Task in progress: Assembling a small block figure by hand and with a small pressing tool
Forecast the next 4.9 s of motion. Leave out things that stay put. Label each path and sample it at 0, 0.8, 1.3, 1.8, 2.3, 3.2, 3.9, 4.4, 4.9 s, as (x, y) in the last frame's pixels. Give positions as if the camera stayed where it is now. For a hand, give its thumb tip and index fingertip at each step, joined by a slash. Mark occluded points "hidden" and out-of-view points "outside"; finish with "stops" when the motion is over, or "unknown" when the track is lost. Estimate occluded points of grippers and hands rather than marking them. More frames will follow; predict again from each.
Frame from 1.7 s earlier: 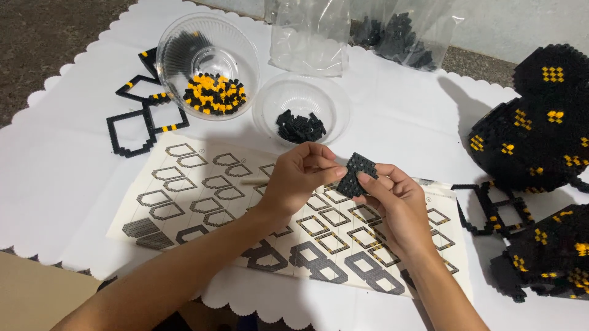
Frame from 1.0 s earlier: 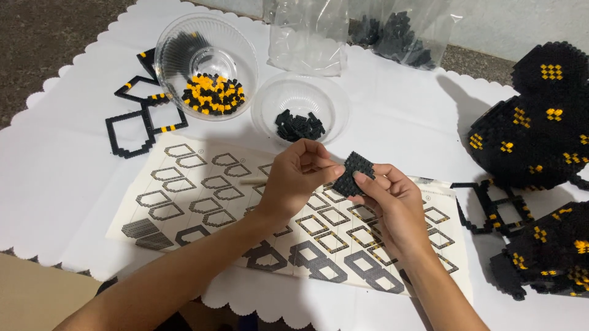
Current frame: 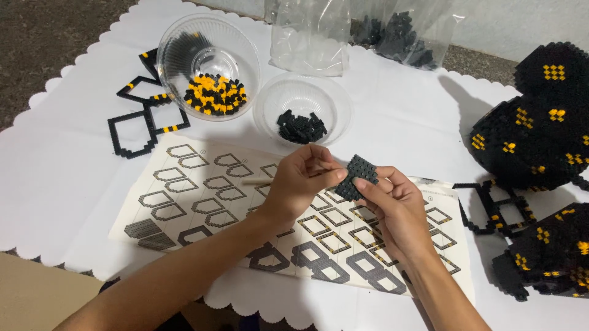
left hand: (344, 173)/(335, 161) (344, 175)/(340, 160) (345, 175)/(340, 162) (349, 176)/(347, 160) (348, 177)/(351, 159) (348, 169)/(351, 162) (343, 180)/(346, 173) (349, 176)/(351, 167) (349, 177)/(351, 165)
right hand: (362, 185)/(368, 176) (358, 184)/(366, 175) (360, 186)/(368, 179) (348, 187)/(361, 171) (347, 189)/(359, 165) (340, 194)/(357, 165) (343, 200)/(359, 166) (342, 196)/(356, 167) (347, 198)/(363, 168)

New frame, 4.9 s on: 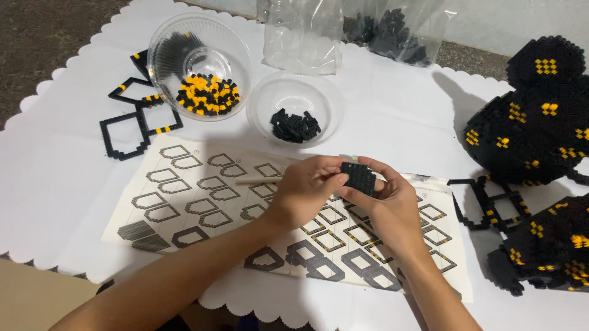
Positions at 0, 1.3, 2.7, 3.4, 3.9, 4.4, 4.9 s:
flat black block plate: (357, 179) (346, 190) (343, 190) (344, 193) (340, 195) stops
small white mallet tool: (264, 180) (344, 165) (342, 167) (347, 172) (344, 179) (340, 185) (346, 186)
left hand: (343, 176)/(344, 163) (331, 170)/(339, 162) (332, 169)/(333, 176) (338, 175)/(338, 185) (334, 187)/(337, 194) (334, 181)/(335, 192) (338, 185)/(348, 185)
right hand: (340, 196)/(357, 166) (356, 208)/(354, 173) (352, 203)/(343, 172) (354, 203)/(343, 173) (348, 204)/(341, 166) stops

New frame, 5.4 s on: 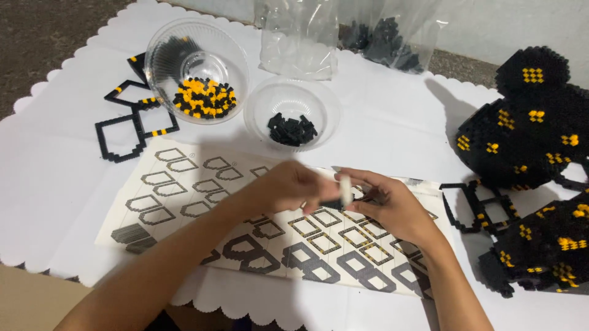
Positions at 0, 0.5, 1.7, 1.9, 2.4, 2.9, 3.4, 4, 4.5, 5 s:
flat black block plate: (335, 200) (336, 193) (346, 168) (344, 167) (344, 169) (385, 152) (381, 155) (378, 156) stops
small white mallet tool: (344, 189) (326, 172) (306, 185) stops
left hand: (327, 190)/(336, 193) (314, 173)/(320, 171) (331, 186)/(336, 151) (331, 184)/(335, 149) (330, 186)/(335, 152) (286, 132)/(287, 128) (276, 154)/(285, 138) (273, 154)/(283, 144) (269, 146)/(281, 136) (284, 132)/(301, 125)
right hand: (345, 210)/(337, 171) (347, 212)/(340, 168) (354, 198)/(358, 151) (353, 197)/(358, 153) (356, 194)/(359, 153) (383, 169)/(390, 150) (381, 170)/(380, 155) (383, 171)/(381, 161) (382, 168)/(378, 163) (381, 169)/(382, 166)

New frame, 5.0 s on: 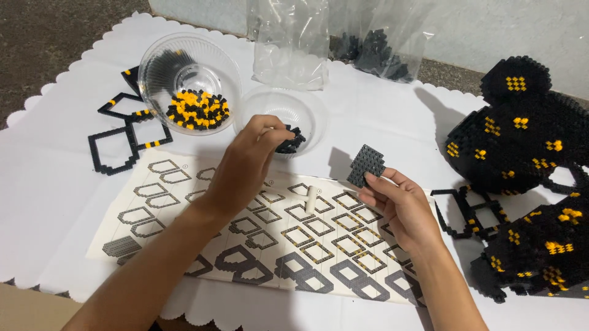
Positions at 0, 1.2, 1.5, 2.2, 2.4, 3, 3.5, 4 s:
flat black block plate: (365, 166) (344, 178) (342, 180) (343, 179) (343, 179) stops
tiny black brick: (294, 133) (324, 184) (325, 186) (325, 185) (325, 185) (326, 186) hidden hidden
left hand: (276, 143)/(293, 136) (325, 193)/(321, 180) (327, 196)/(322, 185) (326, 197)/(320, 185) (326, 197)/(319, 184) (328, 198)/(320, 185) (328, 197)/(324, 182) (326, 196)/(323, 188)
right hand: (372, 177)/(374, 174) (348, 194)/(353, 193) (348, 195)/(353, 194) (348, 195)/(354, 195) (348, 194)/(353, 196) (349, 196)/(355, 196) (347, 198)/(356, 196) (345, 199)/(353, 197)

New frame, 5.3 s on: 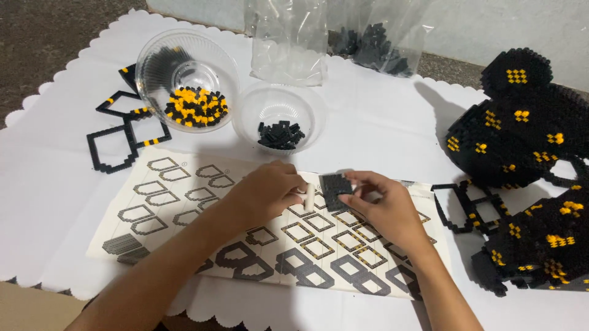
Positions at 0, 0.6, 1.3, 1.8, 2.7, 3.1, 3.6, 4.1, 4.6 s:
flat black block plate: (336, 190) (330, 194) (327, 198) (325, 205) (324, 204) (325, 203) (324, 202) (337, 186) (336, 186)
small white mallet tool: (306, 196) (332, 194) (325, 174) (323, 187) (323, 196) (326, 183) (314, 182) (314, 167) (314, 165)
left hand: (304, 201)/(302, 191) (323, 185)/(332, 189) (307, 179)/(308, 181) (313, 193)/(311, 204) (308, 197)/(307, 205) (317, 183)/(320, 188) (308, 180)/(311, 175) (319, 174)/(325, 178) (313, 180)/(319, 174)
right hand: (347, 202)/(347, 181) (337, 210)/(334, 174) (332, 215)/(330, 169) (336, 221)/(331, 177) (329, 221)/(329, 173) (330, 219)/(328, 176) (329, 223)/(327, 178) (350, 199)/(356, 157) (349, 199)/(357, 159)

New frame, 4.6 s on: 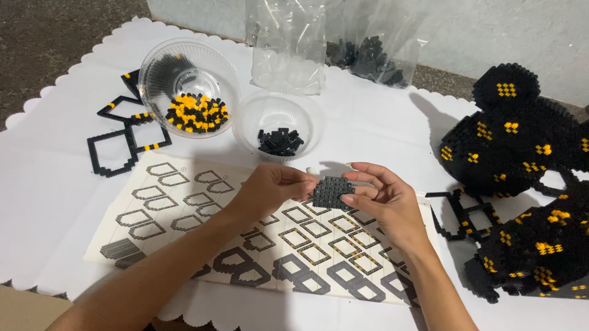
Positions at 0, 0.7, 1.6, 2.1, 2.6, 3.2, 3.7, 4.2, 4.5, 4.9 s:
flat black block plate: (333, 193) (335, 192) (340, 186) (347, 179) (349, 184) (351, 182) (347, 180) (268, 264) stops
small white mallet tool: (312, 172) (312, 174) hidden hidden (278, 170) stops
printed instruction sheet: (268, 231) (268, 231) (268, 231) (268, 231) (268, 231) (275, 214) (275, 210) (273, 208) stops
left hand: (310, 187)/(316, 180) (315, 194)/(320, 179) (320, 197)/(324, 179) (316, 182)/(321, 186) (317, 211)/(321, 208) (314, 242)/(322, 197) (172, 264)/(151, 219) (181, 271)/(153, 212) (148, 270)/(136, 250) (141, 270)/(143, 250)
right hand: (346, 205)/(354, 167) (346, 203)/(356, 167) (351, 198)/(362, 164) (360, 191)/(357, 164) (359, 184)/(354, 176) (359, 181)/(358, 179) (355, 179)/(361, 181) (276, 253)/(266, 252) (277, 252)/(277, 255) (278, 250)/(281, 254)

